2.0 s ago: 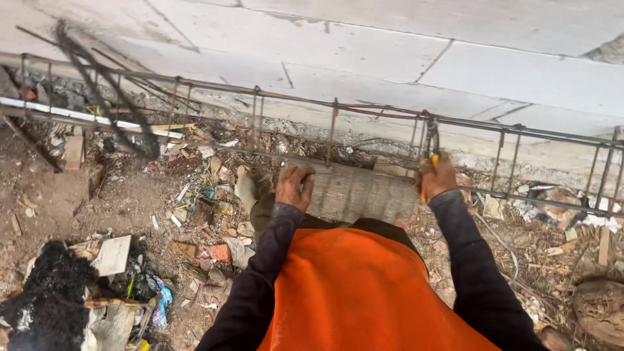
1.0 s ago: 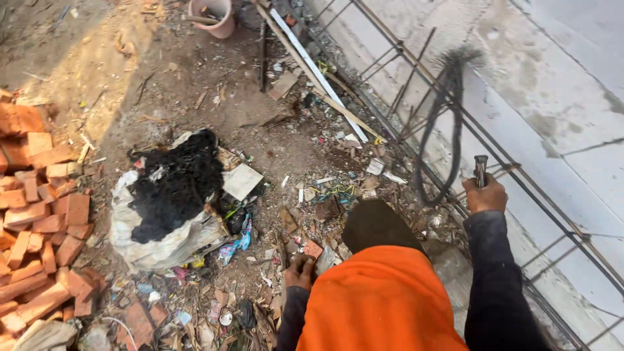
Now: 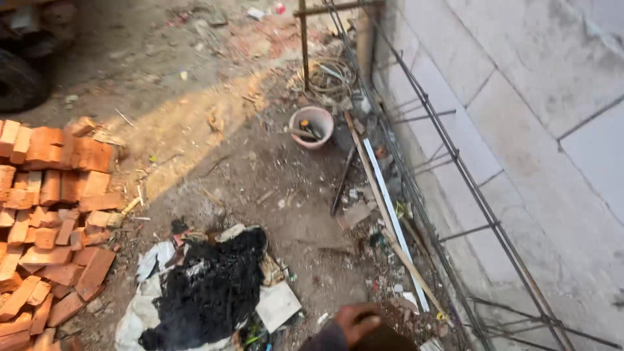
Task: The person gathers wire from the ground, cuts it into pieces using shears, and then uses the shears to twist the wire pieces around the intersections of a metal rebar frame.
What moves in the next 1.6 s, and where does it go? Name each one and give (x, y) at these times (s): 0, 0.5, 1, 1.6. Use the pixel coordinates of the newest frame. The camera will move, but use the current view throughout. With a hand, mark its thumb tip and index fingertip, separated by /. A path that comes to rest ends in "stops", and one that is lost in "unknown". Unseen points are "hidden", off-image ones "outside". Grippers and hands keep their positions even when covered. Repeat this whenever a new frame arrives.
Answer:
looped bundle of black tie wire: (525, 281) (370, 123) (275, 45) outside
orange-handled wire shears: (530, 329) (415, 171) (368, 119) (334, 80)
left hand: (376, 309)/(378, 303) (320, 168)/(330, 164) (299, 111)/(303, 114) (262, 30)/(268, 33)
right hand: (518, 285)/(511, 294) (402, 164)/(401, 172) unknown

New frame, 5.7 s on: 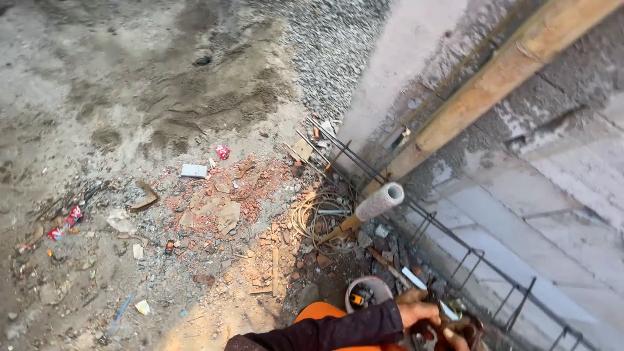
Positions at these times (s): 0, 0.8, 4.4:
looped bundle of black tie wire: (429, 330) (460, 288) (409, 274)
orange-handled wire shears: hidden (489, 324) (450, 293)
left hand: (437, 311)/(439, 310) (454, 301)/(464, 294) (422, 293)/(407, 274)

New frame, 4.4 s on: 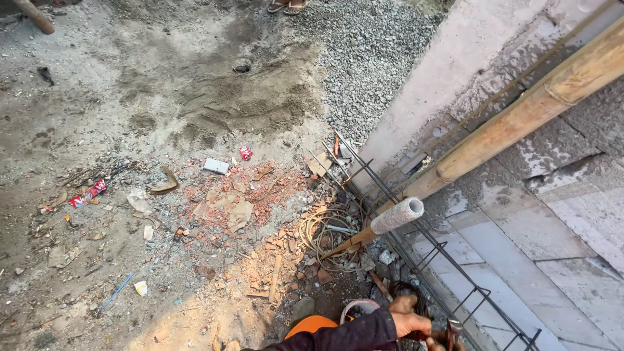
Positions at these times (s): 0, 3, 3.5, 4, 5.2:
looped bundle of black tie wire: (411, 307) hidden hidden hidden (334, 203)
orange-handled wire shears: (452, 334) hidden hidden hidden (357, 210)

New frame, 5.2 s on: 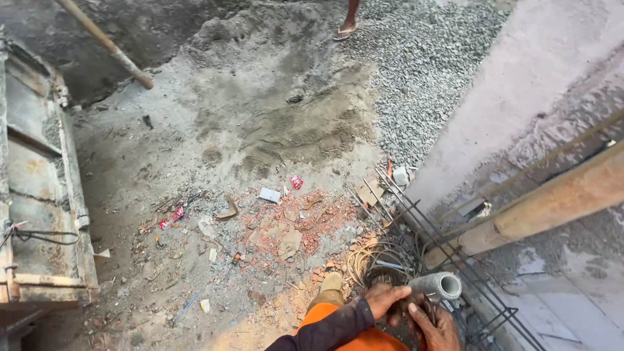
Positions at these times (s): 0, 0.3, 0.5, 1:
looped bundle of black tie wire: (395, 295) (390, 291) (385, 289) (374, 275)
orange-handled wire shears: (424, 310) (419, 303) (415, 301) (399, 295)
left hand: (404, 291)/(400, 311) (402, 287)/(410, 297) (395, 291)/(405, 291) (388, 283)/(386, 291)
right hand: (412, 305)/(410, 308) (407, 305)/(407, 300) (400, 304)/(396, 294) (390, 299)/(391, 301)

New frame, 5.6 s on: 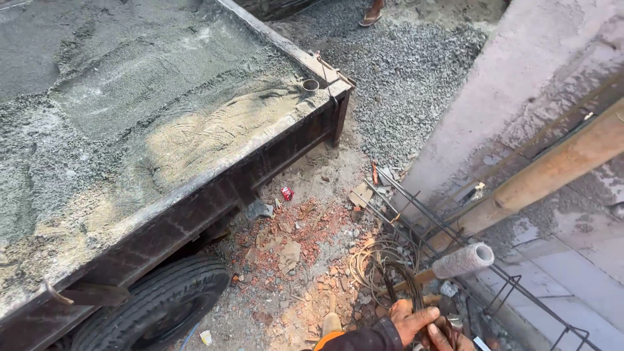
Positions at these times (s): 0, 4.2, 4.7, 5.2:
looped bundle of black tie wire: (403, 291) (492, 279) stops
orange-handled wire shears: (452, 331) hidden outside outside
left hand: (432, 315)/(429, 306) (518, 336)/(516, 341) outside outside
right hand: (431, 331)/(427, 331) outside outside outside

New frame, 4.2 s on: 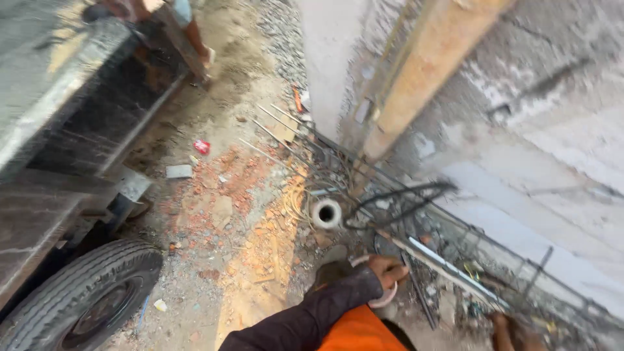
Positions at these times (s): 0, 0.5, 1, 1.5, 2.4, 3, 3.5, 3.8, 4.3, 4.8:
orange-handled wire shears: hidden outside outside (453, 271) (438, 264) stops
short thin piece of tie wire: hidden hidden hidden (258, 347) (358, 330) outside outside outside outside outside
left hand: (402, 269)/(403, 272) (417, 309)/(431, 318) (358, 327)/(365, 329) outside (354, 349)/(360, 349) outside outside outside outside outside
right hand: (485, 309)/(485, 307) outside outside (457, 254)/(473, 250) (416, 290)/(403, 289) outside outside outside outside outside

